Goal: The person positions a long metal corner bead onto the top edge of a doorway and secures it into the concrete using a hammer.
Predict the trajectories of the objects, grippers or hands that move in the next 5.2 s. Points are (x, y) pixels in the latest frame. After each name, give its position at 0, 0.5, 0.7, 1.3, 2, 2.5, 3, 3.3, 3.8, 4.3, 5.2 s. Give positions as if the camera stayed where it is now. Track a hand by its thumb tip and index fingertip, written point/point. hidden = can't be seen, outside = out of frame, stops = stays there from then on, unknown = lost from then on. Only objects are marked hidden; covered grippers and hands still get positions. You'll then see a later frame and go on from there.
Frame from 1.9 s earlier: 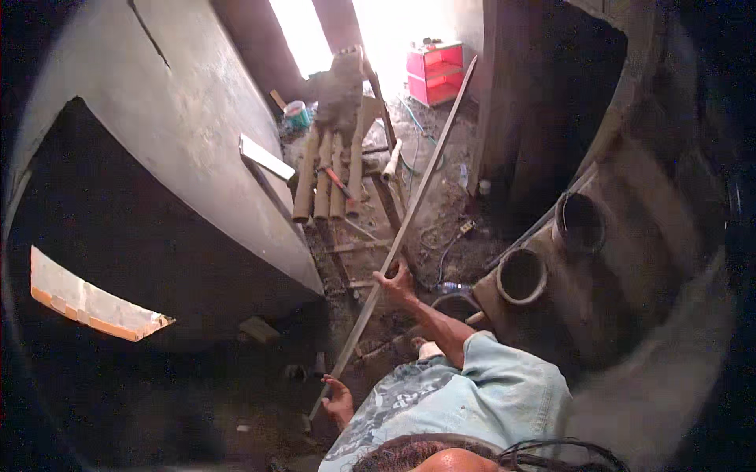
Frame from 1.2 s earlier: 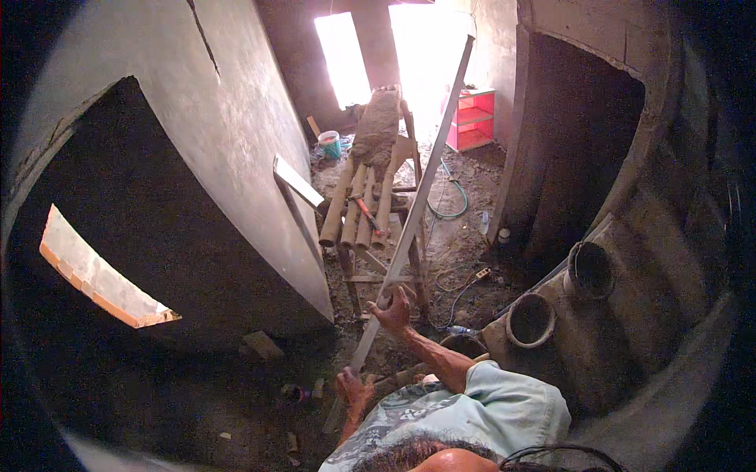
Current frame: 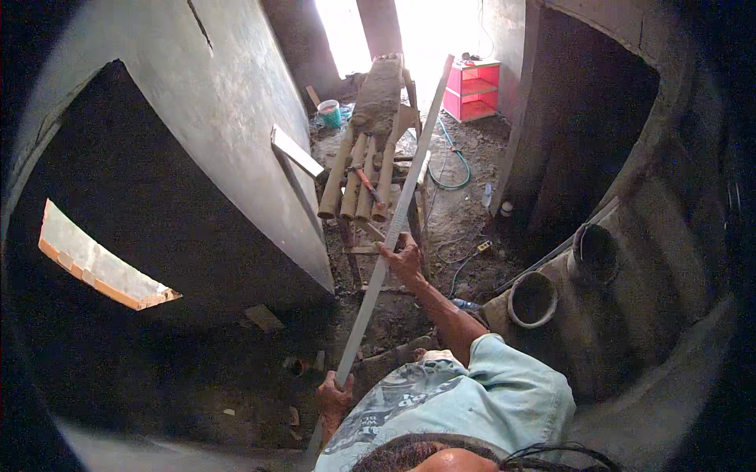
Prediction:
long metal corner bead: (382, 267) (386, 273) (390, 280) (381, 261) (341, 245) (331, 272) (327, 283) (326, 293) (313, 313) (299, 314) (292, 312)
orange-handled hammer: (366, 183) (366, 183) (366, 183) (366, 183) (366, 183) (366, 181) (373, 176) (408, 168) (398, 165) (387, 163) (382, 168)
left hand: (353, 377)/(341, 379) (343, 381)/(344, 391) (345, 380)/(345, 392) (367, 349)/(353, 339) (344, 292)/(336, 291) (331, 314)/(321, 315) (326, 327)/(318, 332) (320, 336)/(312, 341) (303, 350)/(298, 350) (276, 356)/(273, 352) (260, 360)/(254, 355)
right hand: (381, 246)/(393, 238) (389, 250)/(402, 241) (394, 254)/(407, 247) (368, 286)/(382, 279) (349, 315)/(345, 305) (374, 207)/(379, 199) (381, 201)/(384, 196) (411, 190)/(416, 194) (418, 188)/(421, 189) (406, 183)/(408, 184) (395, 186)/(395, 186)

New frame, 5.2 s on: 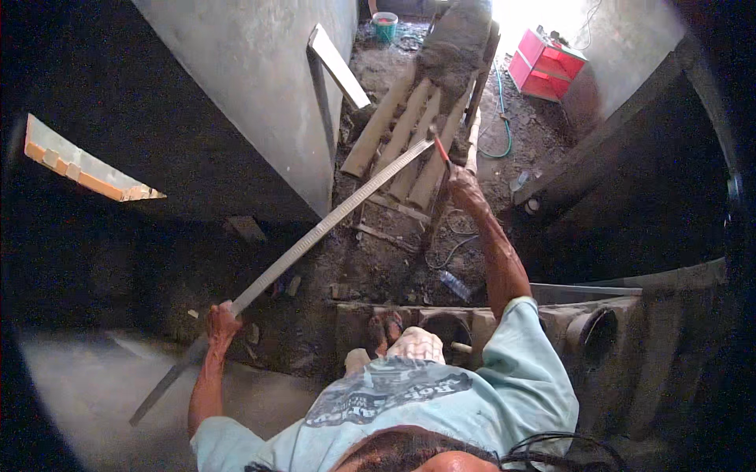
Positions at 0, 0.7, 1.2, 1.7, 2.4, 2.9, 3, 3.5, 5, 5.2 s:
long metal corner bead: (278, 269) (268, 274) (260, 273) (259, 274) (260, 281) (253, 282) (254, 281) (249, 284) (258, 284) (268, 277)
orange-handled hammer: (443, 152) (469, 104) (445, 144) (456, 156) (453, 163) (435, 184) (449, 174) (457, 164) (460, 197) (463, 197)
left hand: (234, 320)/(228, 313) (229, 322)/(223, 311) (219, 324)/(213, 316) (214, 327)/(211, 318) (211, 330)/(207, 323) (206, 332)/(201, 324) (206, 331)/(200, 322) (204, 330)/(197, 323) (216, 335)/(214, 333) (223, 336)/(218, 337)
right hand: (444, 168)/(443, 166) (460, 140)/(463, 129) (452, 162)/(446, 174) (462, 175)/(456, 189) (446, 191)/(445, 199) (442, 199)/(445, 196) (444, 193)/(446, 192) (454, 188)/(448, 200) (455, 214)/(453, 217) (451, 211)/(452, 213)

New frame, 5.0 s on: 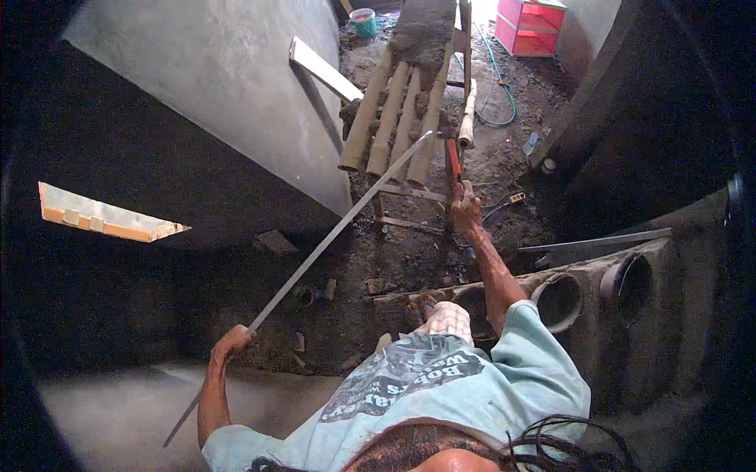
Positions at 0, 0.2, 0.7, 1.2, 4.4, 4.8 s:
long metal corner bead: (288, 283) (296, 275) (295, 281) (295, 287) (141, 312) (273, 280)
orange-handled hammer: (455, 163) (458, 163) (457, 167) (406, 185) hidden (434, 189)
left hand: (252, 335)/(250, 334) (258, 335)/(254, 337) (256, 337)/(254, 334) (298, 288)/(294, 286) (153, 335)/(130, 333) (275, 316)/(264, 321)
right hand: (462, 184)/(463, 188) (459, 181)/(461, 184) (458, 189)/(460, 190) (396, 226)/(399, 210) unknown

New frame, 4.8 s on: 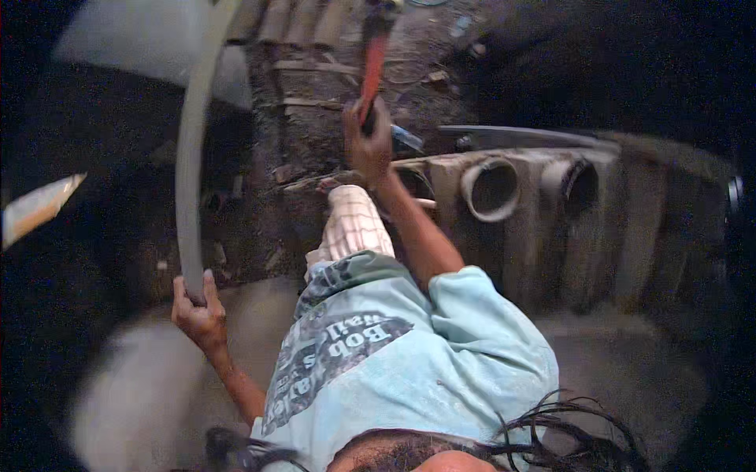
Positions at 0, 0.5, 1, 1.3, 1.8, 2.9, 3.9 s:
long metal corner bead: (188, 224) (180, 165) (195, 139) (189, 132) (192, 190) (142, 193) (145, 190)
orange-handled hammer: (373, 68) (388, 224) (381, 233) (401, 199) (522, 239) (434, 271) (405, 225)
left hand: (206, 270)/(196, 280) (204, 227)/(191, 232) (212, 223)/(196, 218) (213, 218)/(196, 215) (212, 233)/(201, 234) (160, 215)/(154, 225) (161, 221)/(153, 230)
right hand: (351, 107)/(355, 109) (385, 245)/(387, 244) (374, 246)/(374, 250) (386, 219)/(385, 227) (502, 267)/(469, 296) (428, 352)/(385, 387) (423, 315)/(370, 359)

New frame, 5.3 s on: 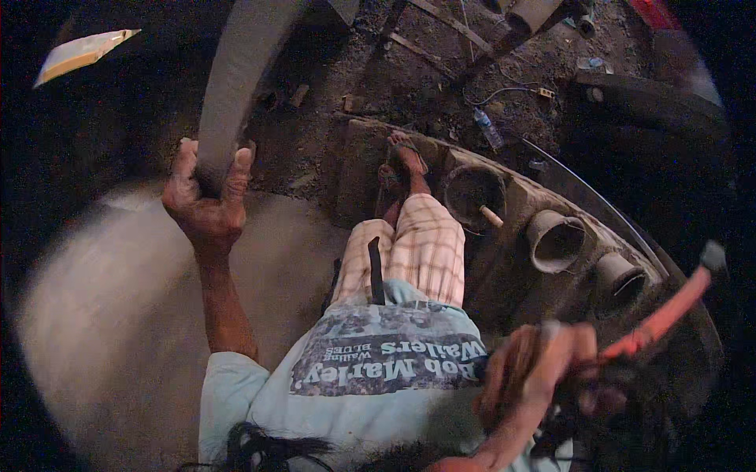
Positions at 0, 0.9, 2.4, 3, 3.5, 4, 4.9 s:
long metal corner bead: (227, 100) (266, 45) (293, 110) (279, 54) (331, 16) (309, 41) hidden
orange-handled hammer: (647, 332) outside (692, 104) stops
left hand: (245, 146)/(225, 151) (235, 172)/(221, 179) (270, 215)/(247, 216) (260, 197)/(239, 206) (292, 150)/(263, 160) (265, 175)/(223, 172) unknown
right hand: (647, 355)/(558, 418) (537, 19)/(541, 10) unknown

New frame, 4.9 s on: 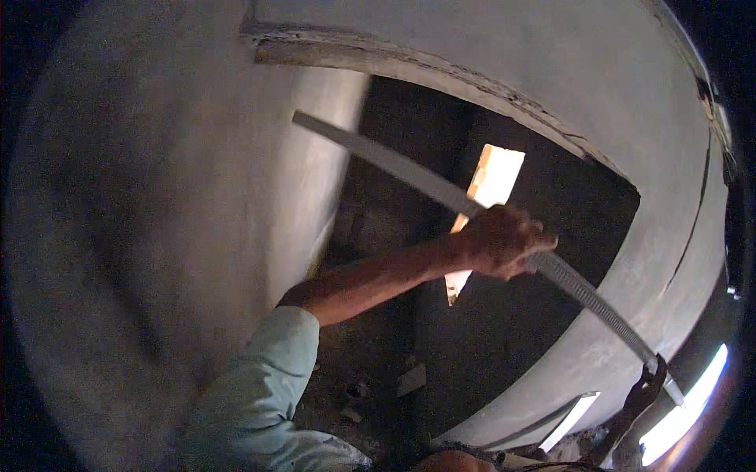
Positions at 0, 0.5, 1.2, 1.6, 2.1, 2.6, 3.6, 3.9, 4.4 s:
long metal corner bead: (520, 238) (494, 89) (480, 57) (479, 53) (472, 55) (471, 54) (514, 76) stops
left hand: (527, 272)/(546, 243) (488, 78)/(504, 72) (445, 47)/(450, 37) (438, 44)/(442, 36) (429, 47)/(435, 35) (428, 47)/(433, 34) (409, 43)/(422, 25) stops
right hand: (650, 366)/(660, 356) (662, 227)/(669, 216) (625, 155)/(631, 145) (617, 147)/(622, 137) (608, 143)/(614, 133) (606, 141)/(610, 132) (597, 145)/(604, 135) stops

